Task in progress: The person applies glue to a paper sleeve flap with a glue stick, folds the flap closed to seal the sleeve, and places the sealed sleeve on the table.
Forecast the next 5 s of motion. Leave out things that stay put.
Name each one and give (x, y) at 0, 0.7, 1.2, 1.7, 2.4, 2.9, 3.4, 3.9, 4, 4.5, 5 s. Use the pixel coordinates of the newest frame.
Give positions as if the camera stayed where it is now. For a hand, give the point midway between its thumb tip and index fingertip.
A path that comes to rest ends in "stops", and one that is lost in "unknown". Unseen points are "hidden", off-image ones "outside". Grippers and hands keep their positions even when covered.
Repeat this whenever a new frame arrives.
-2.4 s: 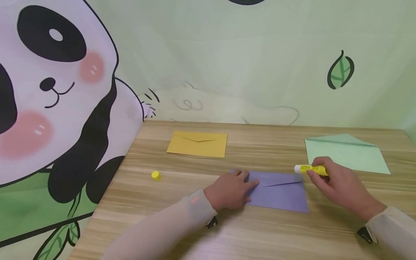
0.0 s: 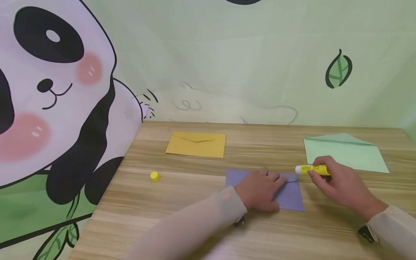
purple envelope: (265, 189) (265, 189) (265, 189) (263, 184) (260, 171) (257, 171) (260, 156) (262, 151) stops
yellow glue stick: (313, 170) (315, 170) (315, 169) (314, 170) (317, 171) (322, 172) (318, 172) (321, 173) (322, 173) (325, 171) (336, 171)
left hand: (271, 187) (284, 190) (280, 191) (273, 185) (266, 170) (243, 184) (247, 171) (248, 166) (248, 165) (253, 166) (291, 170)
right hand: (301, 168) (302, 167) (303, 167) (302, 168) (304, 168) (309, 170) (306, 170) (309, 170) (309, 171) (313, 169) (324, 168)

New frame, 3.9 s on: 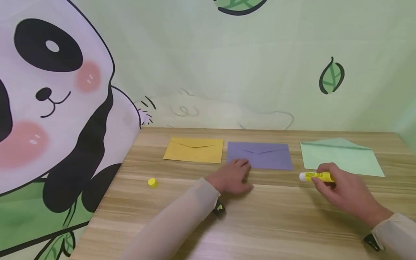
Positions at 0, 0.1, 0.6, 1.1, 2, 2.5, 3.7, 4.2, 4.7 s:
mint green envelope: (341, 158) (341, 158) (341, 158) (341, 158) (341, 158) (341, 168) (328, 202) (293, 206) (276, 212)
yellow glue stick: (317, 177) (318, 177) (321, 175) (332, 175) (341, 179) (341, 176) (333, 181) (319, 183) (313, 183)
left hand: (246, 170) (245, 170) (250, 171) (288, 175) (300, 185) (303, 182) (277, 212) (249, 217) (233, 218)
right hand: (305, 174) (305, 175) (309, 173) (320, 172) (328, 175) (328, 173) (320, 178) (307, 181) (301, 181)

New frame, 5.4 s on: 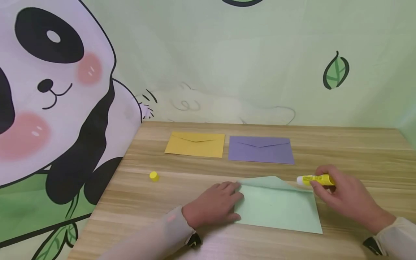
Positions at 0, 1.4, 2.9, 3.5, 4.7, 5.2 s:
yellow glue stick: (316, 180) (288, 179) (246, 179) (250, 179) (281, 182) (295, 183)
left hand: (236, 201) (238, 193) stops
right hand: (303, 177) (276, 177) (237, 176) (242, 176) (270, 179) (283, 179)

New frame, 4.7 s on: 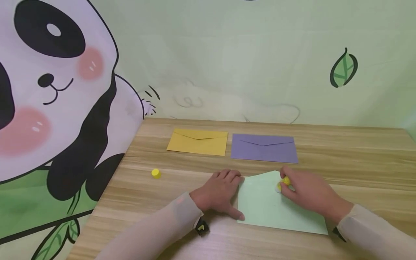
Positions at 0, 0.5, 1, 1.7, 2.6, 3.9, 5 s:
yellow glue stick: (285, 182) (299, 183) (315, 183) (321, 184) (265, 181) (289, 185) (323, 187)
right hand: (274, 178) (286, 179) (300, 180) (306, 179) (256, 178) (278, 181) (310, 182)

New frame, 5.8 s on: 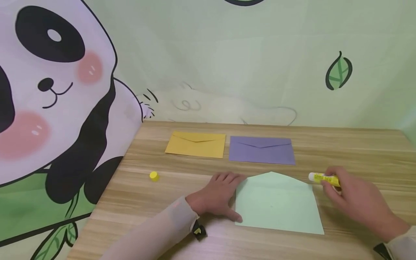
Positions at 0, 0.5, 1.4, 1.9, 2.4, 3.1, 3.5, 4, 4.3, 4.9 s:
left hand: (239, 192) (238, 190) (236, 191) (243, 192) (246, 193) (252, 195) (253, 196) (265, 195) (266, 195) (278, 190)

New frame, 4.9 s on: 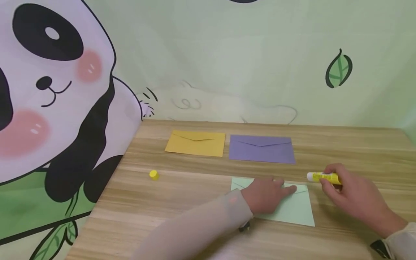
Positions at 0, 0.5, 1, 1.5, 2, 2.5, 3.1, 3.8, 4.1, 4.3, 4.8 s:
mint green envelope: (272, 201) (272, 201) (272, 202) (271, 202) (272, 202) (272, 201) (270, 199) (289, 197) (303, 196) stops
left hand: (278, 188) (284, 189) (282, 189) (265, 195) (261, 198) (246, 191) (243, 194) (258, 193) (269, 192) (272, 191) (258, 201)

